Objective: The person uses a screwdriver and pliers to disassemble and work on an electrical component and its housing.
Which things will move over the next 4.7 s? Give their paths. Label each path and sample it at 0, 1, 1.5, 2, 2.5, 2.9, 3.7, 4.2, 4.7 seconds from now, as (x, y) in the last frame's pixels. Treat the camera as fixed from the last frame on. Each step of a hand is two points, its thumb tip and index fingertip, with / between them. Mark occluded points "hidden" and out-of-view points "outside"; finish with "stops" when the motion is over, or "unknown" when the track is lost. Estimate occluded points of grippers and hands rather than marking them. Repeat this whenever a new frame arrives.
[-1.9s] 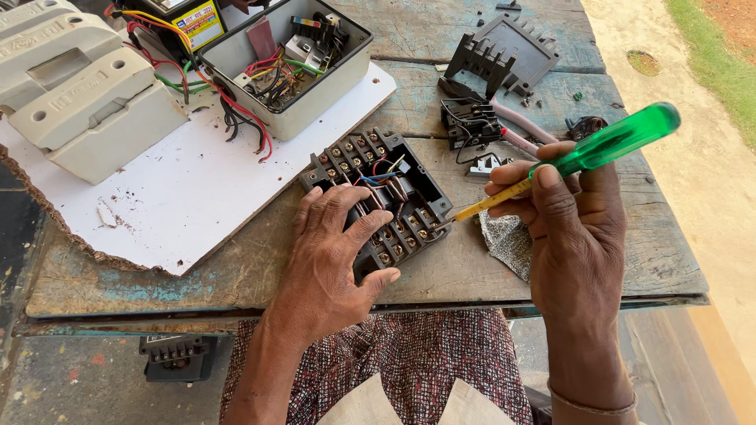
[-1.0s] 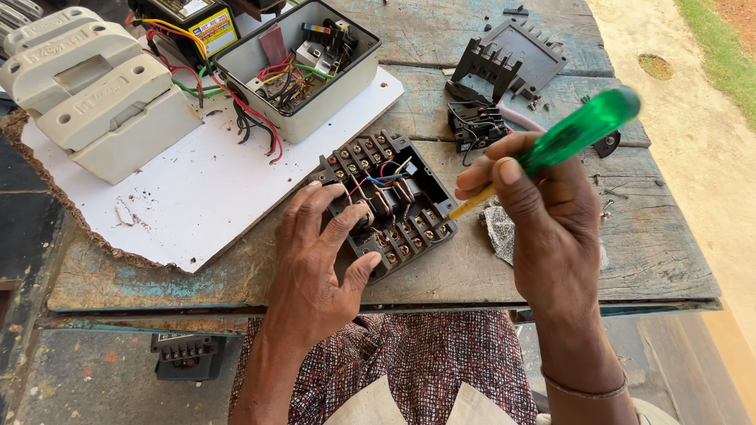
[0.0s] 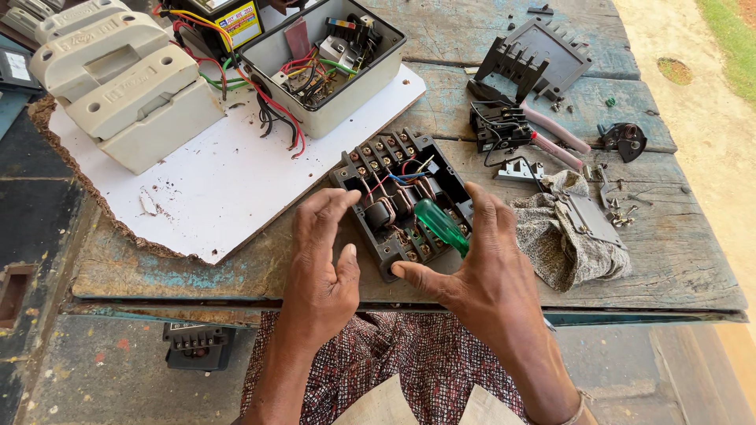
black electrical housing with terminals and coils: (402, 201) (417, 221) (395, 215) (399, 216) (448, 194) (453, 168) (441, 152) (427, 136) (424, 140)
green-handled screwdriver: (446, 230) (474, 232) (469, 223) (476, 224) (527, 155) (533, 184) (683, 166) (571, 227) (583, 241)
left hand: (353, 249)/(356, 193) (387, 270)/(379, 248) (382, 275)/(377, 267) (387, 277)/(381, 250) (433, 213)/(404, 159) (452, 138)/(424, 108) (439, 135)/(435, 89) (425, 112)/(410, 78) (448, 100)/(400, 84)
right hand: (395, 275)/(472, 183) (452, 289)/(467, 186) (449, 276)/(478, 174) (459, 268)/(477, 176) (506, 176)/(503, 152) (518, 129)/(489, 154) (648, 158)/(638, 148) (540, 244)/(544, 227) (572, 263)/(560, 249)

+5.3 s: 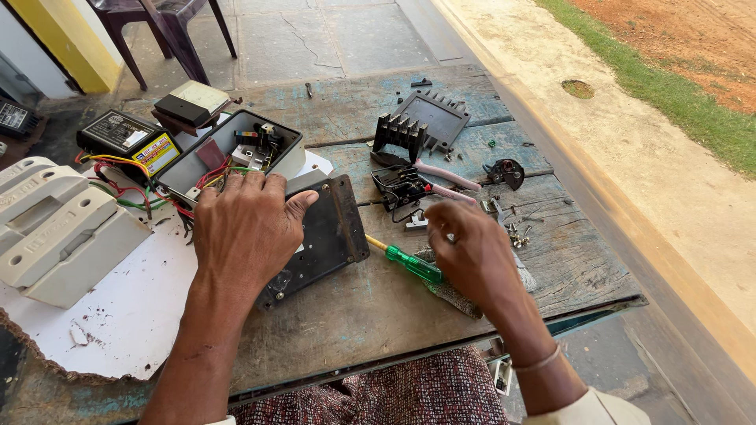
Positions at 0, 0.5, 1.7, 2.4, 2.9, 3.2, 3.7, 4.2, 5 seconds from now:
black electrical housing with terminals and coils: (313, 240) (310, 236) (296, 256) (302, 254) (302, 256) (303, 255) (296, 254) (298, 254) (306, 255)
pink-handled pliers: (432, 177) (425, 172) (433, 218) (395, 255) (416, 160) (425, 146) (347, 244) (353, 228) (368, 229)
small black relay block with wires: (400, 188) (400, 188) (365, 222) (366, 227) (366, 192) (347, 172) stops
left hand: (313, 196)/(275, 190) (313, 195)/(274, 191) (301, 202)/(262, 217) (295, 202)/(261, 218) (302, 206)/(263, 222) (306, 207)/(269, 218) (292, 195)/(263, 212) (291, 197)/(267, 217) (294, 196)/(272, 221)
right hand: (432, 230)/(430, 220) (439, 206)/(451, 189) (445, 260)/(442, 257) (398, 303)/(399, 296) (400, 204)/(396, 188) (398, 185)/(396, 166) (352, 266)/(338, 274) (360, 272)/(340, 261) (374, 294)/(352, 263)

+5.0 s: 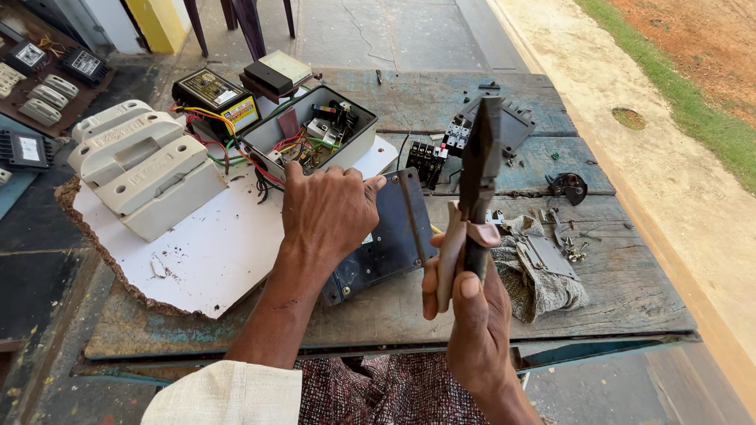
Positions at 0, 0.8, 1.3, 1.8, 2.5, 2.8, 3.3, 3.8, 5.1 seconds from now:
black electrical housing with terminals and coils: (378, 236) (380, 246) (373, 230) (361, 228) (374, 215) (372, 213) (372, 213) (374, 211) (391, 206)
pink-handled pliers: (470, 218) (468, 228) (454, 269) (446, 289) (456, 291) (468, 287) (471, 284) (504, 279) (439, 322)
left hand: (380, 179)/(350, 199) (381, 190)/(351, 210) (370, 170)/(342, 198) (360, 169)/(330, 207) (371, 152)/(340, 178) (366, 152)/(339, 184) (369, 148)/(340, 177) (369, 144)/(338, 178) (391, 142)/(362, 176)
right hand: (469, 278)/(434, 249) (467, 269)/(427, 251) (474, 295)/(433, 298) (466, 312)/(435, 339) (482, 319)/(457, 313) (504, 325)/(468, 307) (501, 316)/(461, 312) (525, 312)/(481, 297) (448, 348)/(431, 323)

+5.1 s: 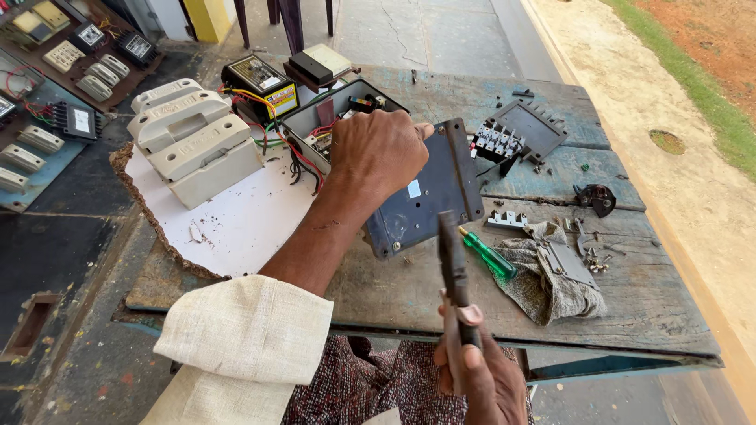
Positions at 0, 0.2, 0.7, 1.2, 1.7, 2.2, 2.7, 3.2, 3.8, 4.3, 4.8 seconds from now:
black electrical housing with terminals and coils: (423, 189) (429, 187) (415, 201) (420, 219) (415, 216) (428, 222) (420, 227) (432, 228) (428, 227) (412, 222) (394, 206)
pink-handled pliers: (458, 307) (426, 297) (462, 297) (450, 281) (421, 239) (415, 242) (471, 245) (417, 252) (479, 251) (495, 259) (492, 284)
left hand: (430, 125)/(398, 157) (432, 124)/(402, 156) (421, 146)/(393, 165) (412, 196)/(401, 169) (377, 217)/(377, 174) (380, 227)/(396, 168) (381, 224)/(401, 177) (384, 221)/(404, 183) (389, 214)/(404, 174) (392, 191)/(377, 172) (355, 163)/(352, 163)
right hand: (466, 331)/(450, 309) (456, 333)/(436, 315) (476, 332)/(449, 321) (467, 305)/(440, 297) (434, 268)/(421, 251) (430, 267)/(415, 264) (483, 294)/(449, 268) (448, 277)/(421, 286) (477, 280)/(442, 273) (515, 287)/(474, 282) (506, 305)/(472, 297)

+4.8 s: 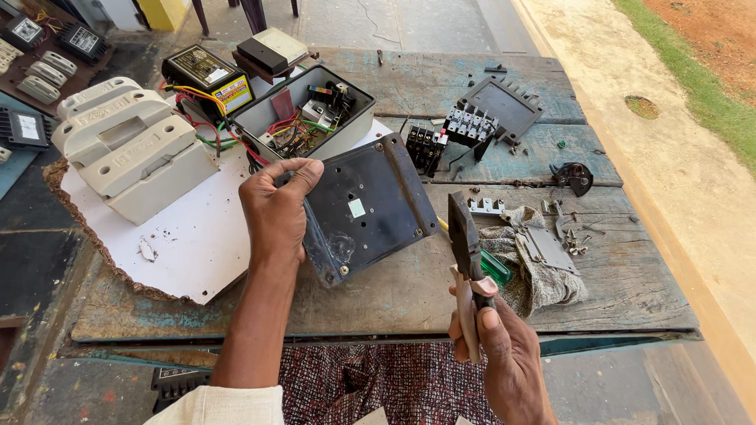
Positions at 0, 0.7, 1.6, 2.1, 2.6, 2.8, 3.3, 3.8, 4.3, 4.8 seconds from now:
black electrical housing with terminals and coils: (364, 208) (350, 189) (354, 208) (362, 220) (361, 224) (350, 216) (337, 211) (337, 210) (359, 205) (339, 210)
green-handled screwdriver: (487, 261) (487, 261) (487, 261) (487, 261) (487, 261) (487, 261) (487, 261) (466, 228) (507, 254) (478, 283)
pink-handled pliers: (471, 281) (489, 295) (429, 227) (444, 219) (459, 232) (476, 229) (417, 228) (423, 245) stops
left hand: (317, 165)/(314, 164) (301, 136)/(297, 136) (319, 157)/(313, 149) (333, 168)/(325, 158) (332, 172)/(324, 166) (325, 174)/(312, 163) (321, 188)/(302, 166) (321, 209)/(294, 180) (373, 211)/(334, 154) (389, 204)/(357, 159)
right hand: (486, 305)/(453, 296) (510, 318)/(461, 292) (462, 256)/(432, 237) (487, 251)/(451, 243) (486, 261)/(446, 247) (498, 248)/(467, 268) (415, 251)/(445, 225) (471, 245)/(486, 236) (511, 269)/(516, 263) (476, 291)/(480, 275)

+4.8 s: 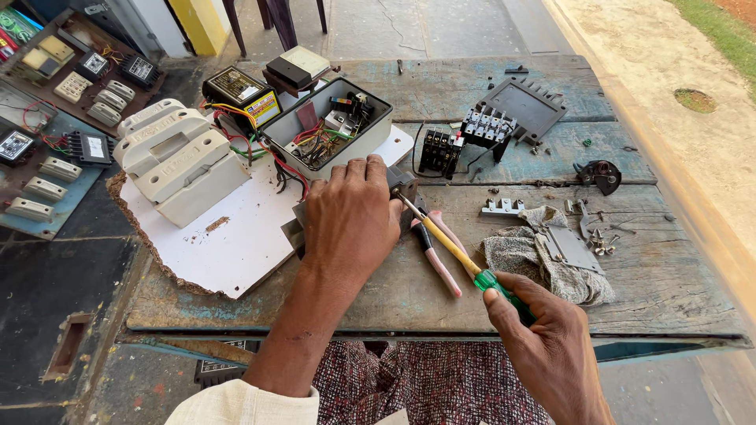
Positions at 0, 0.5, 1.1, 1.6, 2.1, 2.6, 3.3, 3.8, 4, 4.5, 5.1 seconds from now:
black electrical housing with terminals and coils: (354, 213) (352, 214) (351, 215) (355, 220) (357, 220) (355, 224) (358, 248) (352, 262) (358, 265) (353, 274) (361, 282)
green-handled screwdriver: (482, 277) (471, 275) (471, 293) (439, 291) (435, 300) (445, 309) hidden (397, 235) (428, 257) (544, 272) (493, 283)
left hand: (402, 206)/(370, 164) (400, 204)/(370, 163) (387, 192)/(370, 164) (396, 194)/(371, 163) (415, 200)/(373, 163) (391, 197)/(372, 166) (394, 203)/(351, 192) (389, 222)/(357, 211) (400, 233)/(364, 205) (408, 294)/(407, 260) (420, 319)/(420, 285)
right hand: (487, 288)/(494, 274) (483, 303)/(492, 270) (497, 268)/(474, 284) (471, 275)/(462, 280) (465, 273)/(475, 314) (464, 282)/(484, 300) (499, 204)/(501, 200) (493, 122)/(466, 169) (596, 179)/(544, 226) (535, 205)/(538, 215) (429, 249)/(444, 218)

